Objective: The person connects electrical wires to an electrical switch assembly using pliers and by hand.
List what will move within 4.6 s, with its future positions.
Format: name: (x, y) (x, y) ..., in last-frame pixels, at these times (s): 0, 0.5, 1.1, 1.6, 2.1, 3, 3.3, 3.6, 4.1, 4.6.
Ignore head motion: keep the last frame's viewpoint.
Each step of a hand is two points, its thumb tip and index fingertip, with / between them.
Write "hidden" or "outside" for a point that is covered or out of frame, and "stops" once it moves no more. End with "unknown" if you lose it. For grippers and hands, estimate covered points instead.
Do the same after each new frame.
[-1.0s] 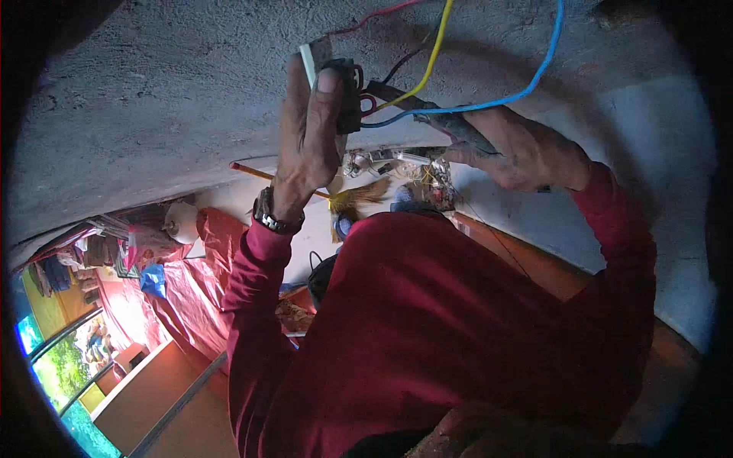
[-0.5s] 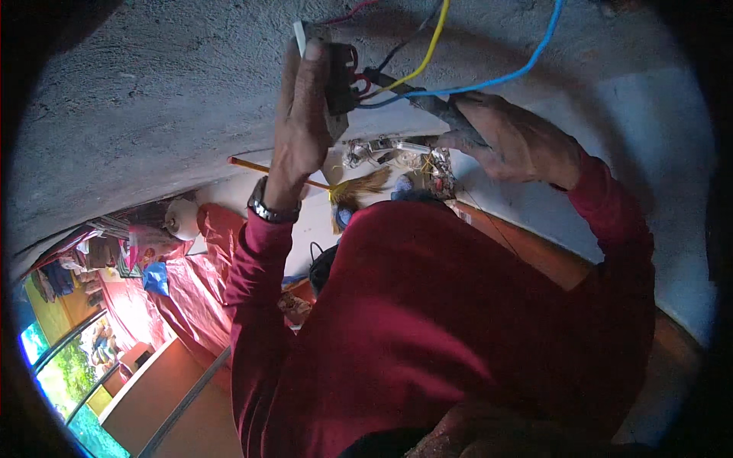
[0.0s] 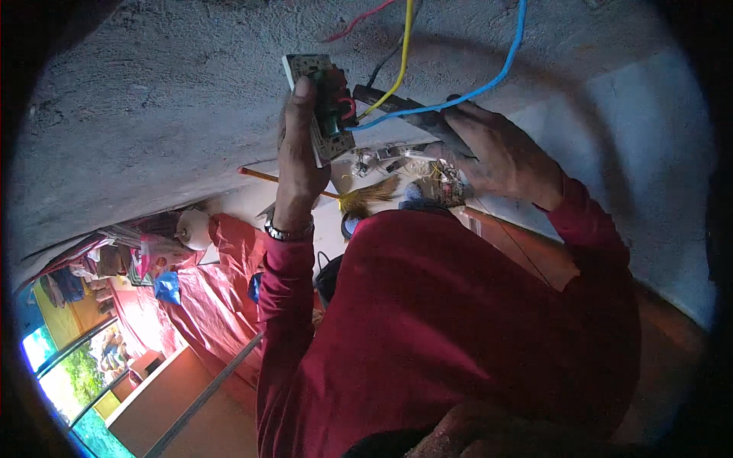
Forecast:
electrical switch assembly: (324, 108) (300, 110) (299, 106) (301, 110) (309, 109) (316, 97) (312, 91) (319, 89) (337, 106) (321, 92)
dark pliers: (417, 114) (436, 88) (401, 62) (411, 86) (414, 84) (405, 85) (399, 86) (406, 88) (409, 88) (394, 95)
red wire: (360, 18) (360, 18) (370, 6) (383, 21) (392, 17) (388, 19) (379, 10) (397, 3) (399, 9) (384, 19)
left hand: (298, 93)/(324, 72) (265, 100)/(298, 76) (257, 88)/(301, 71) (251, 101)/(302, 77) (254, 97)/(317, 78) (285, 69)/(326, 76) (305, 63)/(328, 76) (304, 67)/(331, 81) (322, 79)/(342, 84) (304, 83)/(317, 71)
right hand: (439, 155)/(435, 118) (437, 127)/(446, 112) (416, 109)/(405, 71) (432, 127)/(445, 93) (438, 122)/(451, 91) (448, 130)/(443, 92) (445, 133)/(454, 115) (449, 140)/(456, 120) (462, 127)/(457, 99) (413, 145)/(417, 123)

